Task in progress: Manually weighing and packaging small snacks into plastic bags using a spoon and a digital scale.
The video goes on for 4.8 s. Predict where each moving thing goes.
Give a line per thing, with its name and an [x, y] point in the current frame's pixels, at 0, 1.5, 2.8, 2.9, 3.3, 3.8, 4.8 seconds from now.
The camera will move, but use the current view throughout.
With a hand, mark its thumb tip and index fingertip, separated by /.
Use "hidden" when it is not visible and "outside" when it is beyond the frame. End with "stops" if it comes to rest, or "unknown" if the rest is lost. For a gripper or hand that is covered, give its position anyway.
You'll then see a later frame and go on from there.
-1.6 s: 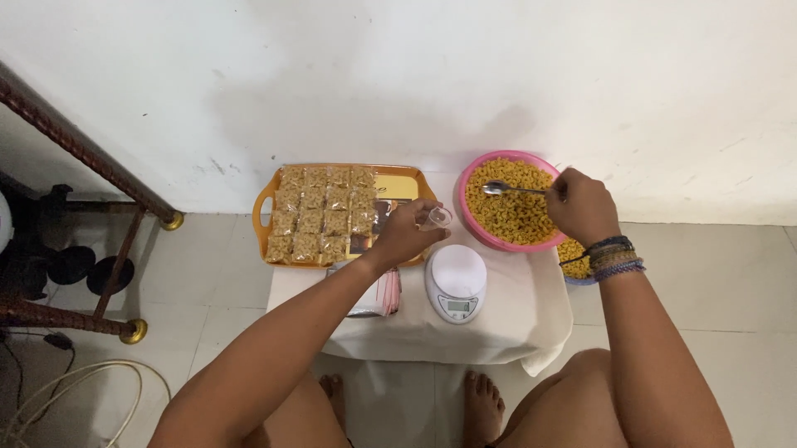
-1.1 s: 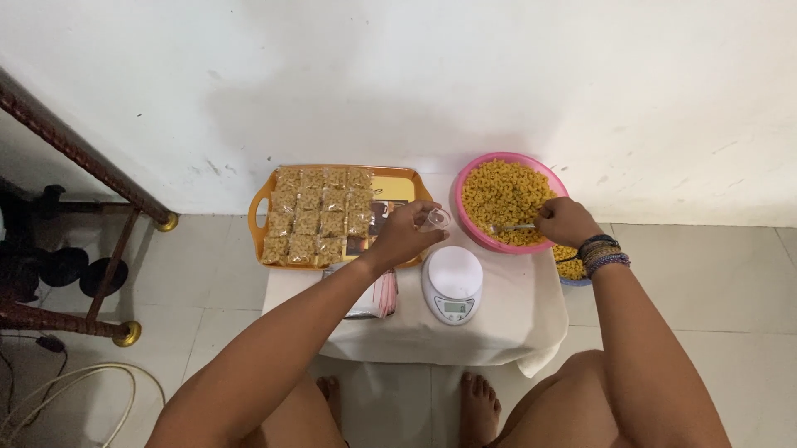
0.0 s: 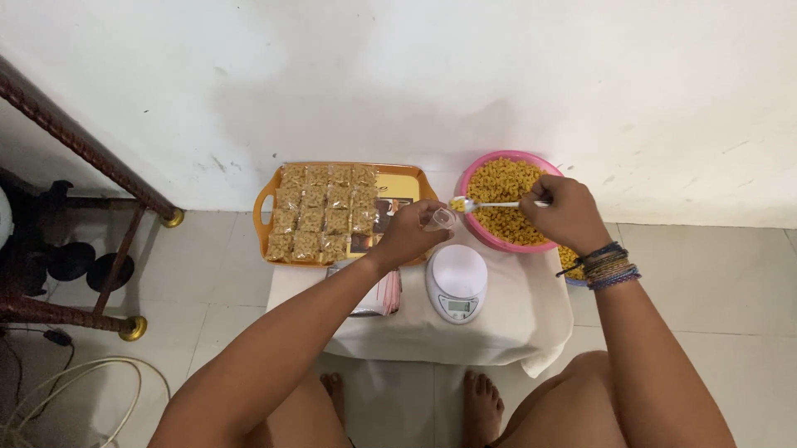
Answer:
metal spoon: [496, 204] [534, 217] [528, 202] [537, 209] [532, 221] [530, 220] [480, 222]
right hand: [525, 200]/[538, 204] [548, 214]/[564, 224] [551, 202]/[553, 201] [559, 208]/[560, 208] [551, 221]/[552, 215] [545, 218]/[556, 223] [495, 217]/[507, 214]

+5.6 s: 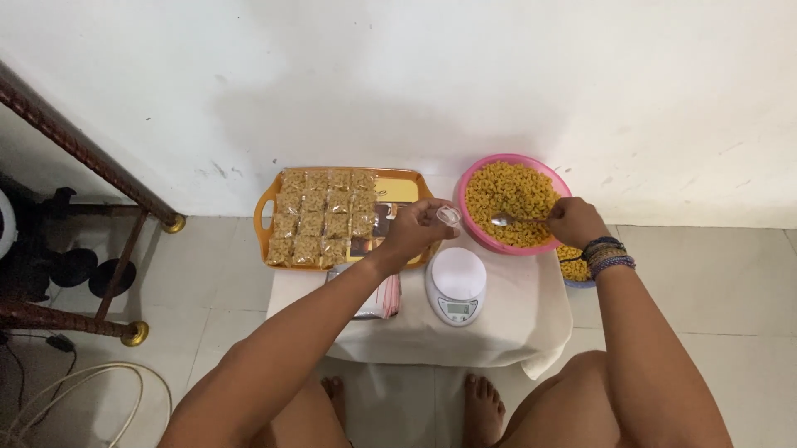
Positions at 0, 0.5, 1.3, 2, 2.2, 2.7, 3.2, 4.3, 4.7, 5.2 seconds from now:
metal spoon: [529, 221] [526, 222] [520, 226] [520, 205] [498, 211] [505, 193] [523, 224] [497, 206] [500, 193] [523, 226]
right hand: [549, 223]/[553, 221] [542, 219]/[546, 219] [539, 222]/[544, 227] [537, 206]/[552, 211] [517, 212]/[536, 215] [523, 197]/[539, 195] [533, 222]/[539, 221] [515, 206]/[530, 204] [521, 195]/[530, 194] [542, 221]/[545, 222]

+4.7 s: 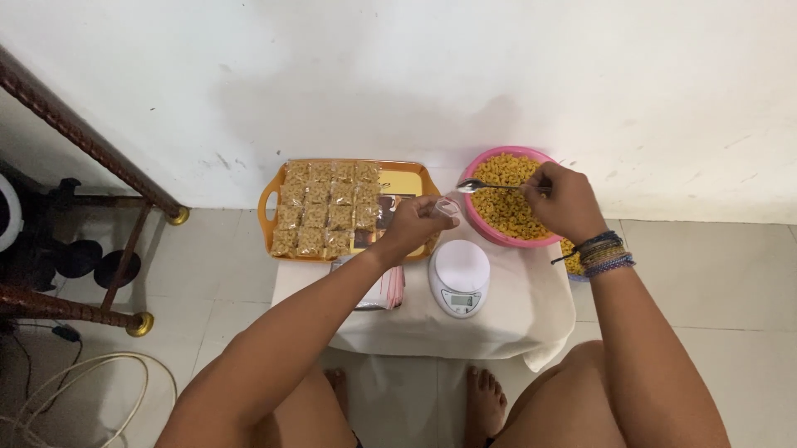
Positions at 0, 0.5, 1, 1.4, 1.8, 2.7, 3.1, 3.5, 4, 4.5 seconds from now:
metal spoon: [503, 187] [526, 220] [532, 214] [530, 204] [495, 203] [527, 221] [527, 217] [533, 212] [520, 196] [490, 204]
right hand: [525, 189]/[534, 188] [545, 215]/[548, 217] [549, 213]/[560, 218] [545, 203]/[558, 205] [515, 202]/[529, 196] [546, 218]/[546, 218] [540, 217]/[550, 221] [548, 213]/[557, 215] [539, 197]/[552, 200] [508, 203]/[525, 201]

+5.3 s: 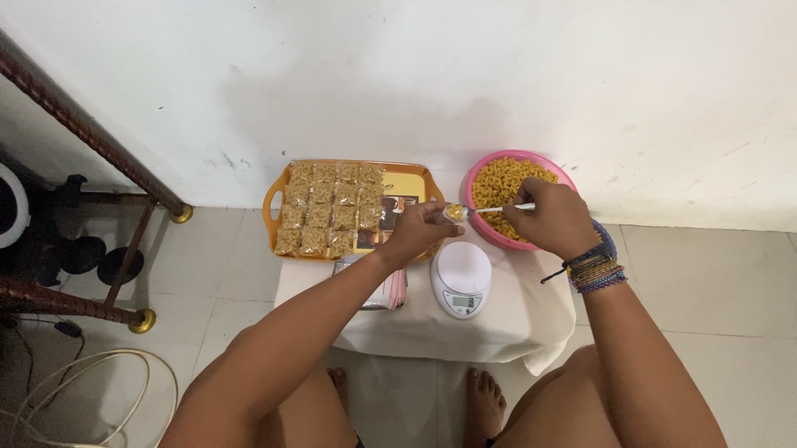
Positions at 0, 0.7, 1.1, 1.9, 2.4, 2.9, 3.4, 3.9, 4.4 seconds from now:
metal spoon: [491, 209] [525, 198] [537, 224] [535, 192] [495, 196] [492, 202] stops
left hand: [460, 231]/[449, 205] [456, 233]/[456, 211] [450, 221]/[456, 207] [455, 224]/[458, 222] [450, 225]/[456, 222] [454, 223]/[456, 226] stops
right hand: [508, 208]/[523, 205] [546, 201]/[555, 201] [556, 231]/[562, 230] [560, 197]/[568, 198] [512, 198]/[523, 194] [509, 205]/[521, 199] [508, 211]/[520, 205] [509, 211]/[526, 205] [511, 208]/[530, 206]

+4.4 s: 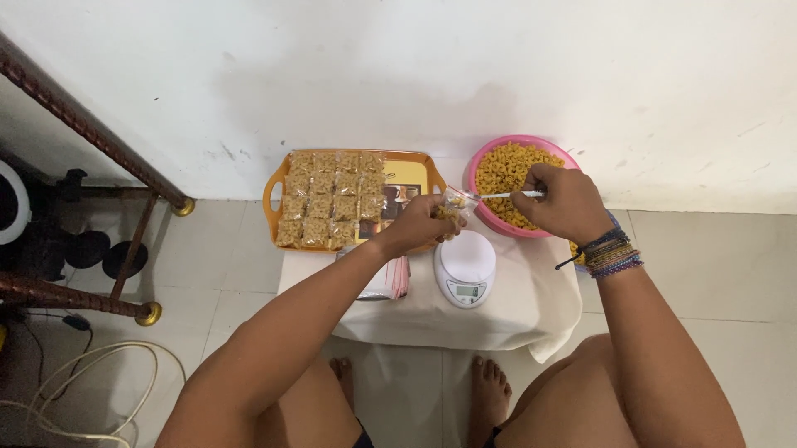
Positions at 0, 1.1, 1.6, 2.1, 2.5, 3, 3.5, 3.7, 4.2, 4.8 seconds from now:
metal spoon: [496, 195] [547, 208] [551, 213] stops
small clear zip bag: [455, 208] [454, 200] [462, 207] [463, 216] [464, 226] [468, 236] [468, 238] [468, 239] [473, 255] [471, 254]
left hand: [457, 229]/[461, 219] [454, 218]/[459, 203] [462, 233]/[471, 210] [466, 228]/[468, 228] [469, 237]/[469, 223] [458, 254]/[462, 228] [460, 255]/[466, 230] [461, 254]/[463, 229] [444, 227]/[434, 212] [435, 228]/[429, 210]
right hand: [515, 196]/[534, 193] [564, 211]/[572, 211] [530, 191]/[540, 190] [474, 209]/[485, 206] [472, 216]/[482, 218] [478, 225]/[491, 223] [473, 223]/[489, 226] [477, 228]/[483, 224] [482, 240]/[474, 233] [479, 233]/[471, 224]

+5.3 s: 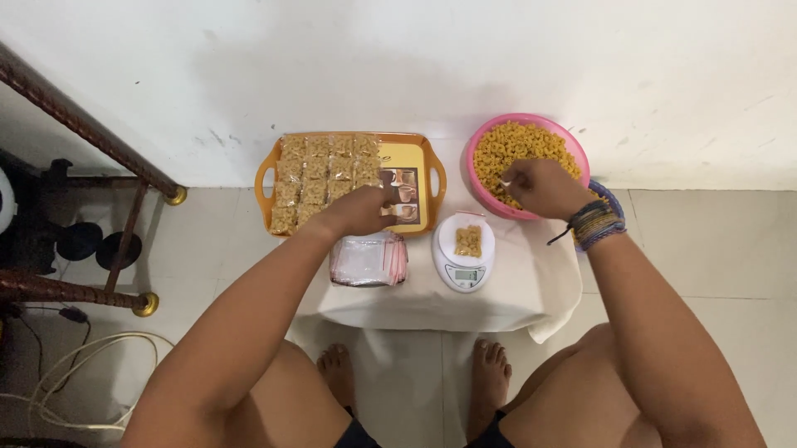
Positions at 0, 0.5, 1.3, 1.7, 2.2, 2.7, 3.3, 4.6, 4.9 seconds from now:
metal spoon: [511, 185] [536, 194] [544, 196] [549, 197] [549, 197] [549, 197] [539, 195] [519, 174] [487, 183]
small clear zip bag: [468, 238] [468, 238] [468, 238] [468, 238] [466, 243] [442, 205] [435, 195] stops
left hand: [397, 221]/[403, 204] [375, 224]/[386, 211] [386, 223]/[393, 211] [391, 224]/[400, 212] [414, 223]/[418, 202] [460, 230]/[452, 185] [456, 207]/[447, 189] [454, 208]/[441, 198] [457, 209]/[441, 201]
right hand: [511, 189]/[508, 181] [542, 206]/[546, 209] [511, 193]/[511, 189] [476, 219]/[461, 199] [468, 219]/[455, 205] [452, 193]/[449, 179] [560, 202]/[563, 198] [541, 172]/[550, 175] [506, 182]/[515, 180]

